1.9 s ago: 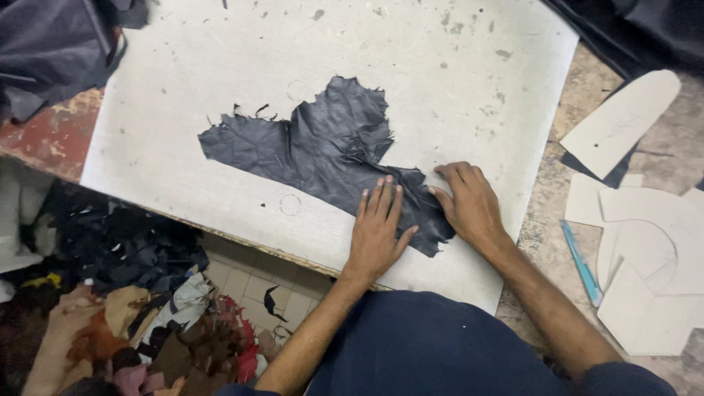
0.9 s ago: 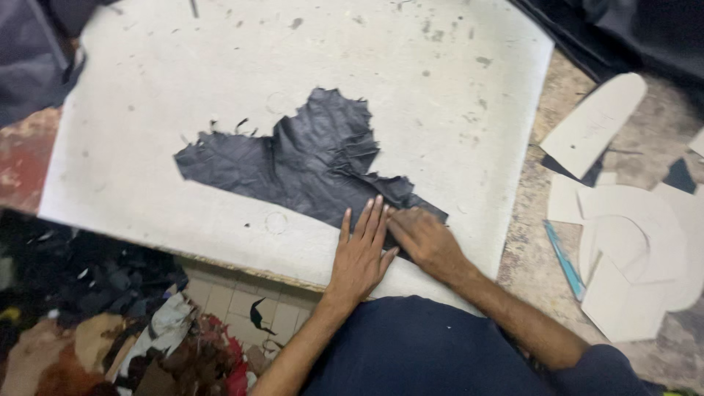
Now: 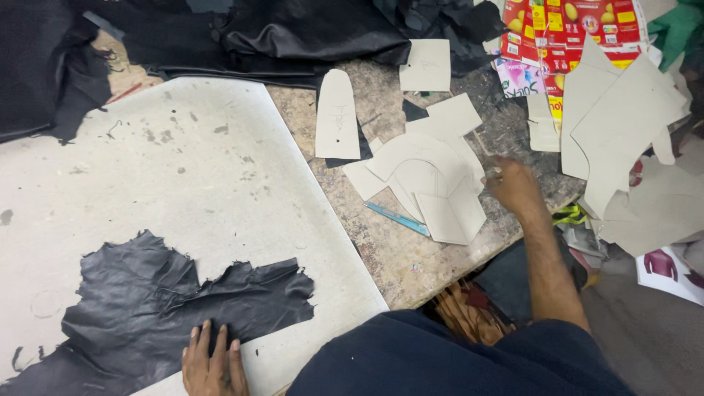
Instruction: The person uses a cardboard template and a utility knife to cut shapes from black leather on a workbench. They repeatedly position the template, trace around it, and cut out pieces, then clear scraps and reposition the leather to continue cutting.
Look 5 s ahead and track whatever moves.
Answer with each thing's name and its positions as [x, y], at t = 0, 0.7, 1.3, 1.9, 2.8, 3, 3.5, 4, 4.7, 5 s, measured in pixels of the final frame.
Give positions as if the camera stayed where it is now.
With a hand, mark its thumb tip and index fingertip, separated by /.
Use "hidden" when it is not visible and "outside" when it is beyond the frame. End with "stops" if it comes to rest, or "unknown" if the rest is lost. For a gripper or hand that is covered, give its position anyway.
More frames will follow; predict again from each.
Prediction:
ragged black leather scrap: [148, 308] [148, 308] [148, 308] [148, 308] [164, 306] [167, 302] [186, 292] [208, 278] stops
cardboard template with yellow printed side: [451, 215] [474, 190] [461, 176] [238, 303] [87, 384] [75, 385] outside outside outside outside
notched white cardboard template: [482, 154] [491, 159] [493, 167] hidden hidden hidden hidden hidden hidden hidden
left hand: [237, 342]/[224, 328] [231, 336]/[219, 321] [243, 329]/[228, 313] [258, 303]/[222, 284] [102, 350]/[88, 362] [97, 357]/[87, 371] [91, 369]/[80, 368] [138, 361]/[125, 351] [150, 381]/[157, 365] [145, 378]/[127, 373]
right hand: [484, 180]/[490, 156] [484, 191]/[480, 170] [484, 204]/[484, 203] [359, 251]/[358, 245] [213, 338]/[189, 316] [206, 342]/[184, 321] [189, 349]/[165, 329] [186, 352]/[156, 336] [206, 376]/[186, 316] [219, 308]/[206, 298]

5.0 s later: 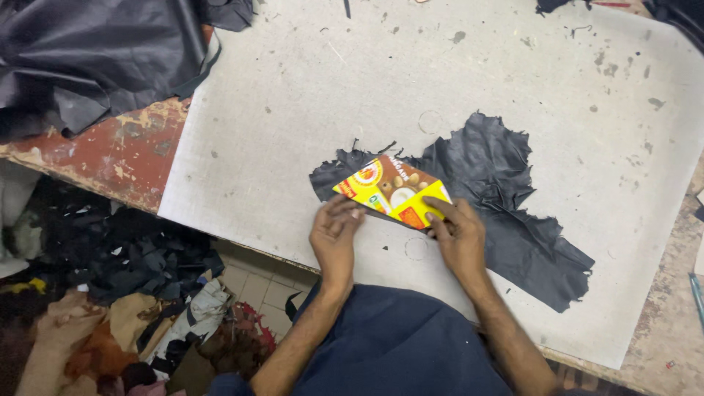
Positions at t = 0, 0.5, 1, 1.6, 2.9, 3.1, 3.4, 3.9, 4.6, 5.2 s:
cardboard template with yellow printed side: [394, 191] [388, 191] [387, 191] [387, 188] [375, 193] [375, 189] [375, 187] [369, 177] [362, 173] [354, 172]
left hand: [358, 214]/[347, 198] [332, 184]/[320, 182] [324, 179]/[315, 179] [344, 203]/[348, 190] [397, 223]/[418, 191] [396, 219]/[417, 187] [390, 209]/[408, 178] [369, 197]/[394, 172] [359, 202]/[366, 177] [355, 197]/[369, 170]
right hand: [429, 217]/[428, 202] [425, 210]/[423, 187] [420, 212]/[420, 188] [421, 214]/[420, 191] [431, 158]/[440, 142] [439, 200]/[427, 182] [436, 251]/[436, 224] [431, 223]/[424, 200] [383, 225]/[403, 184] [368, 229]/[380, 193]

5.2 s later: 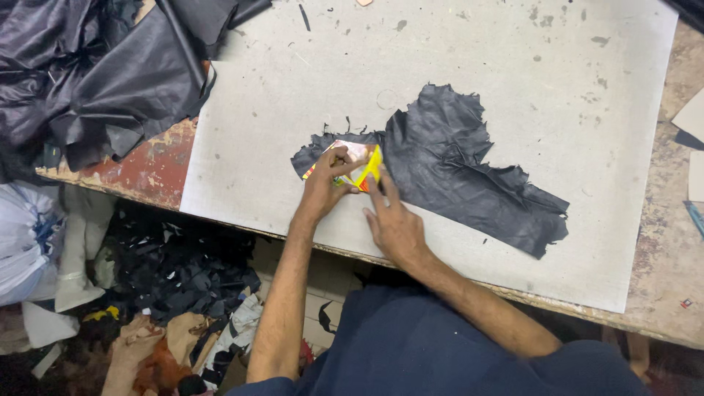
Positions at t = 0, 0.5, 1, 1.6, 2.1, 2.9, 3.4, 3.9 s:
cardboard template with yellow printed side: [348, 165] [356, 161] [362, 159] [365, 157] [364, 157] [356, 161] [351, 164] [354, 167]
blue utility knife: [696, 218] [696, 218] [696, 218] [696, 218] [696, 218] [696, 218] [701, 232] [695, 234]
left hand: [354, 190]/[362, 162] [355, 183]/[372, 166] [366, 180]/[371, 160] [329, 169]/[328, 159] [326, 174]/[328, 162] [367, 176]/[379, 147] [361, 181]/[382, 151] [363, 183]/[385, 152]
right hand: [366, 215]/[372, 179] [405, 202]/[397, 178] [410, 194]/[404, 173] [412, 193]/[405, 171] [410, 194]/[404, 170] [403, 205]/[397, 176] [688, 250]/[702, 227] [693, 246]/outside

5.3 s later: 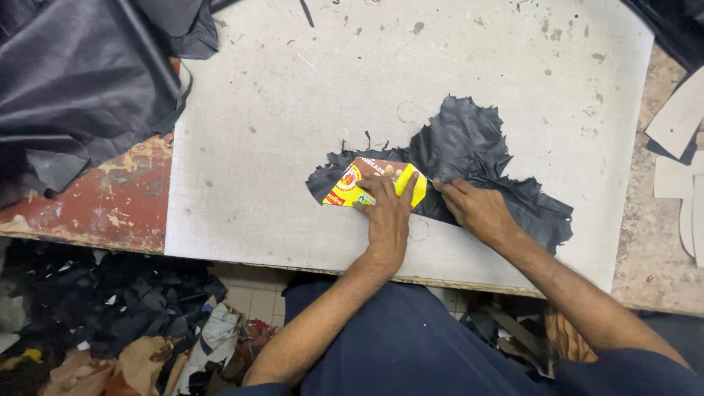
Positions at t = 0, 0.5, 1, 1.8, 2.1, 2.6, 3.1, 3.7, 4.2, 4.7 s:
cardboard template with yellow printed side: [376, 184] [376, 186] [377, 189] [374, 183] [373, 180] [367, 185] [372, 180] [383, 192] [386, 189] [384, 196]
blue utility knife: [443, 188] [432, 205] [423, 224] [400, 178] [372, 159] [400, 163] [449, 169] [343, 223] [337, 187] [319, 216]
left hand: [393, 203]/[411, 167] [394, 204]/[421, 175] [392, 195]/[435, 177] [386, 198]/[392, 172] [380, 191]/[387, 170] [370, 199]/[363, 165] [365, 195]/[358, 163] [370, 165]/[381, 167] [384, 185]/[402, 199] [394, 204]/[407, 204]
right hand: [443, 200]/[436, 182] [431, 209]/[437, 190] [424, 226]/[436, 209] [415, 176]/[409, 161] [377, 152]/[369, 143] [371, 163]/[365, 151] [440, 171]/[424, 152] [349, 229]/[361, 212] [352, 205]/[367, 191] [335, 238]/[347, 222]

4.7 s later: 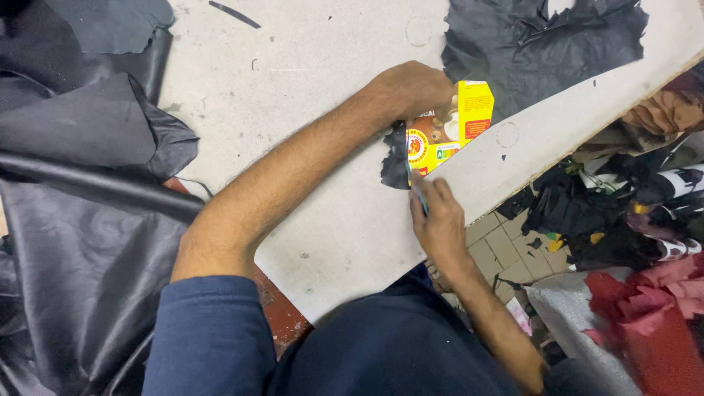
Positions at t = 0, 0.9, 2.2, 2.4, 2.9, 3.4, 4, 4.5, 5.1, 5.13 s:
ragged black leather scrap: [517, 44] [512, 43] [447, 54] [448, 52] [501, 44] [519, 34] [530, 28] stops
cardboard template with yellow printed side: [448, 126] [424, 133] outside [598, 38] [528, 118] [528, 118] [530, 133] [498, 140] [524, 78] [524, 78]
blue utility knife: [419, 195] [427, 99] outside [586, 61] [517, 131] [558, 103] [527, 182] [524, 179] [553, 82] [553, 82]
left hand: [431, 122]/[441, 112] [367, 104]/[367, 95] [301, 91]/[296, 87] [310, 88]/[304, 84] [497, 96]/[517, 67] [515, 136]/[506, 56] [494, 171]/[479, 120] [458, 155]/[441, 151] [462, 111]/[446, 88] [462, 113]/[447, 89]
right hand: [414, 195]/[415, 174] [424, 134]/[426, 77] outside [597, 35]/[586, 30] [527, 130]/[515, 101] [573, 114]/[561, 67] [513, 177]/[512, 155] [503, 184]/[487, 178] [530, 82]/[538, 71] [530, 82]/[539, 71]

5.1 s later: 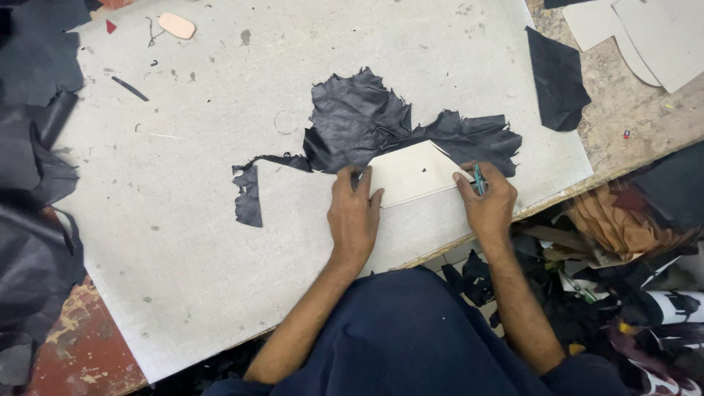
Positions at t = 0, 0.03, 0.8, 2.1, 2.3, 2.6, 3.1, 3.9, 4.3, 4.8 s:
ragged black leather scrap: [380, 130] [380, 130] [380, 130] [382, 144] [380, 142] [375, 142] [376, 136] [362, 149] stops
cardboard template with yellow printed side: [416, 174] [416, 174] [422, 207] [426, 232] [426, 232] [426, 232] [426, 232] [426, 232] [454, 217] [562, 95]
blue utility knife: [480, 180] [479, 180] [487, 215] [451, 163] [463, 170] [466, 172] [517, 187] [443, 227] [503, 187] outside
left hand: [381, 192]/[367, 169] [382, 194]/[369, 170] [396, 235]/[394, 210] [338, 92]/[334, 91] [323, 102]/[322, 98] [333, 89]/[320, 91] [411, 206]/[403, 159] [438, 161]/[438, 146] [439, 236]/[427, 205] [556, 128]/[510, 89]
right hand: [458, 176]/[466, 168] [458, 176]/[467, 168] [468, 217]/[473, 212] [440, 158]/[458, 158] [449, 166]/[469, 166] [456, 169]/[471, 169] [501, 181]/[522, 176] [439, 236]/[444, 225] [499, 194]/[499, 185] outside

